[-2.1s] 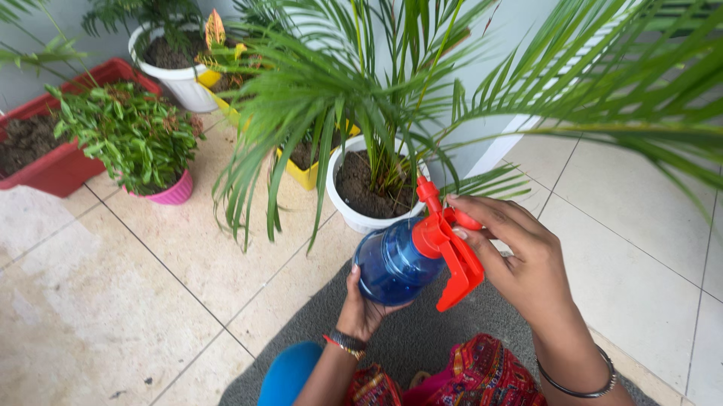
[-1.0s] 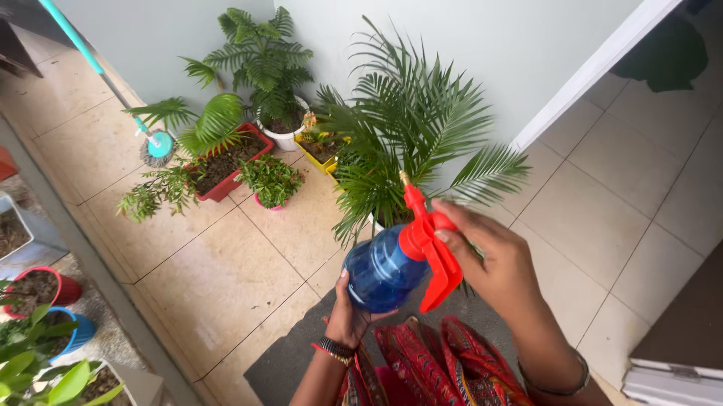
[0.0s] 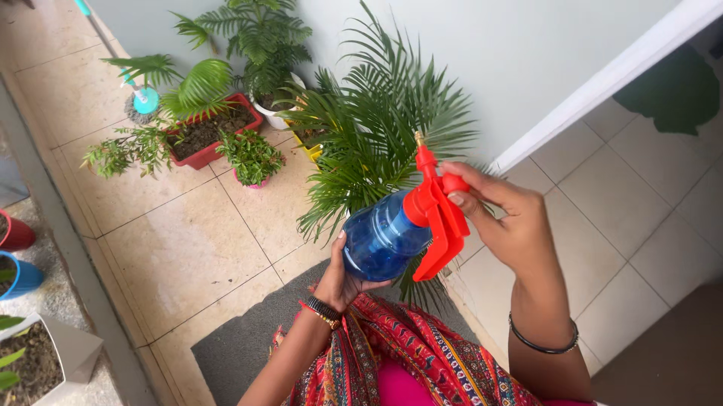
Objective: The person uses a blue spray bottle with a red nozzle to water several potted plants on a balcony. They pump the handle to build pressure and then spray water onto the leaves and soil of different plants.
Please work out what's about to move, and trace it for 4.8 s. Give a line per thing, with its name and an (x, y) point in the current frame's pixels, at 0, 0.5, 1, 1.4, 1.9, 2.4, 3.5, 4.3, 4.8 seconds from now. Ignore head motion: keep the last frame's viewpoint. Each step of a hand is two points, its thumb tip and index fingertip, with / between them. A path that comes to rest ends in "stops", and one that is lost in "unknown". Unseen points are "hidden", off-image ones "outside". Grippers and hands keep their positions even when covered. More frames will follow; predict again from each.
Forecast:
blue spray bottle with red pump nozzle: (399, 228) (296, 212) (84, 239) outside outside outside outside outside outside
left hand: (341, 231)/(373, 234) (247, 250)/(276, 233) (78, 302)/(115, 263) outside/(19, 322) (4, 404)/(33, 362) outside/(21, 403) outside outside outside
right hand: (460, 192)/(459, 164) (322, 154)/(308, 129) (25, 159)/(12, 127) outside outside outside outside outside outside

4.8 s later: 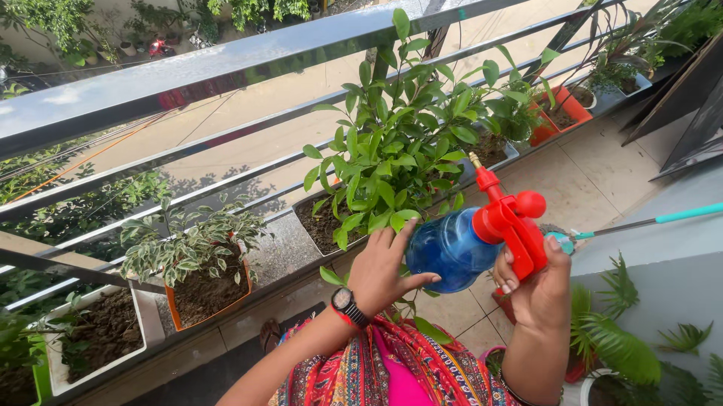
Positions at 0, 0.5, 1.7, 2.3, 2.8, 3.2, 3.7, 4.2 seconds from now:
blue spray bottle with red pump nozzle: (469, 240) (464, 258) (456, 258) (458, 255) (448, 252) (441, 257) (434, 258) (425, 259)
left hand: (434, 282)/(410, 217) (441, 297)/(430, 238) (428, 289)/(421, 243) (433, 294)/(426, 229) (430, 300)/(415, 229) (424, 301)/(408, 232) (420, 305)/(402, 234) (416, 302)/(392, 238)
right hand: (556, 237)/(514, 257) (519, 249)/(495, 265) (510, 252)/(487, 268) (514, 251)/(488, 267) (495, 249)/(476, 263) (495, 253)/(468, 267) (476, 256)/(459, 270) (463, 264)/(445, 277)

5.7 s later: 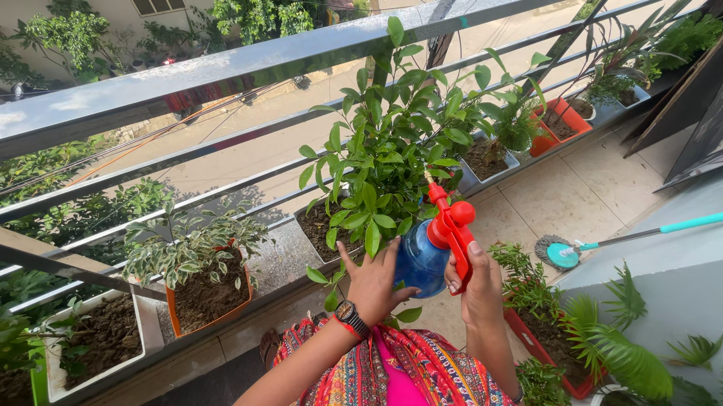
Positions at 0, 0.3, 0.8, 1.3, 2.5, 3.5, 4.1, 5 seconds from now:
blue spray bottle with red pump nozzle: (432, 248) (425, 248) (423, 249) (426, 247) (427, 247) (434, 241) (444, 202) (423, 214)
left hand: (417, 292)/(395, 236) (416, 292)/(390, 236) (416, 292)/(390, 238) (417, 291)/(391, 236) (416, 292)/(393, 237) (415, 290)/(396, 235) (420, 283)/(404, 236) (430, 262)/(388, 198)
right hand: (478, 245)/(454, 260) (467, 245)/(448, 262) (466, 246)/(444, 262) (471, 246)/(447, 260) (470, 244)/(448, 258) (479, 227)/(457, 240) (501, 173)/(480, 188) (461, 195)/(443, 213)

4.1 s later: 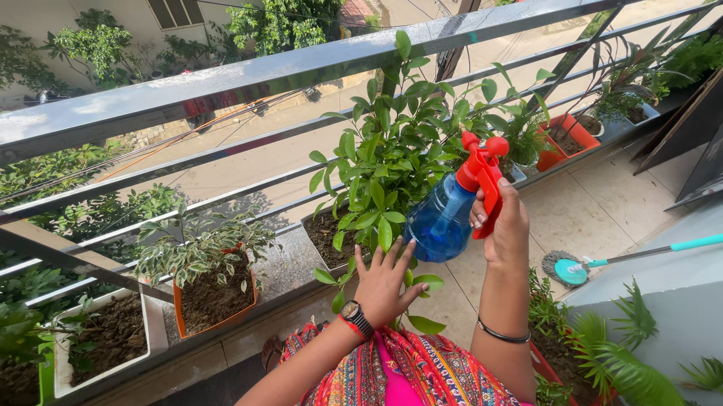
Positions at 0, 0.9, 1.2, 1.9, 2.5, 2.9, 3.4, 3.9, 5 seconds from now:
blue spray bottle with red pump nozzle: (452, 206) (430, 218) (417, 220) (416, 224) (417, 226) (417, 226) (413, 230) (419, 233) (427, 227)
left hand: (426, 287)/(411, 240) (436, 266)/(396, 202) (426, 267)/(383, 208) (420, 276)/(384, 215) (422, 277)/(382, 214) (421, 278)/(383, 215) (419, 278)/(379, 218) (421, 281)/(383, 219) (420, 279)/(390, 223)
right hand: (507, 179)/(487, 194) (468, 200)/(451, 217) (453, 203)/(435, 223) (450, 208)/(434, 229) (453, 207)/(433, 228) (447, 211)/(433, 228) (442, 212)/(429, 233) (458, 209)/(439, 228) (472, 207)/(450, 224)

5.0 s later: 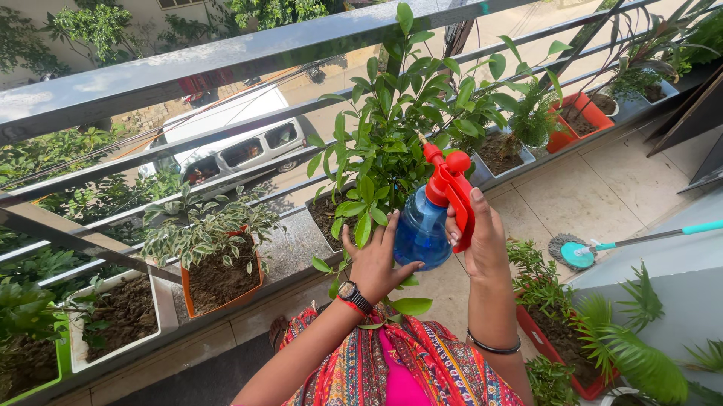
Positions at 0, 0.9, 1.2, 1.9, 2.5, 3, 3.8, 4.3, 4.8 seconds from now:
right hand: (478, 194)/(454, 211) (471, 195)/(450, 212) (472, 197)/(450, 216) stops

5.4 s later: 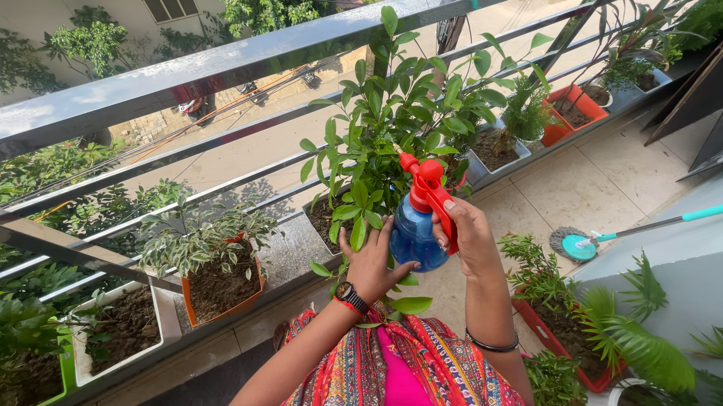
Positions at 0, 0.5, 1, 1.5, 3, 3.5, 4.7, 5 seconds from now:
blue spray bottle with red pump nozzle: (421, 220) (422, 221) (425, 222) (448, 226) (446, 254) (369, 255) (302, 245) (296, 237)
left hand: (417, 267)/(388, 217) (418, 268)/(388, 218) (418, 269)/(388, 220) (420, 269)/(401, 230) (375, 270)/(368, 240) (284, 230)/(324, 231) (280, 231)/(300, 241) (274, 225)/(292, 235)
right hand: (451, 201)/(437, 218) (456, 201)/(438, 220) (460, 202)/(443, 221) (499, 201)/(477, 218) (549, 280)/(491, 279) (503, 321)/(424, 309) (305, 249)/(283, 257) (299, 240)/(279, 250)

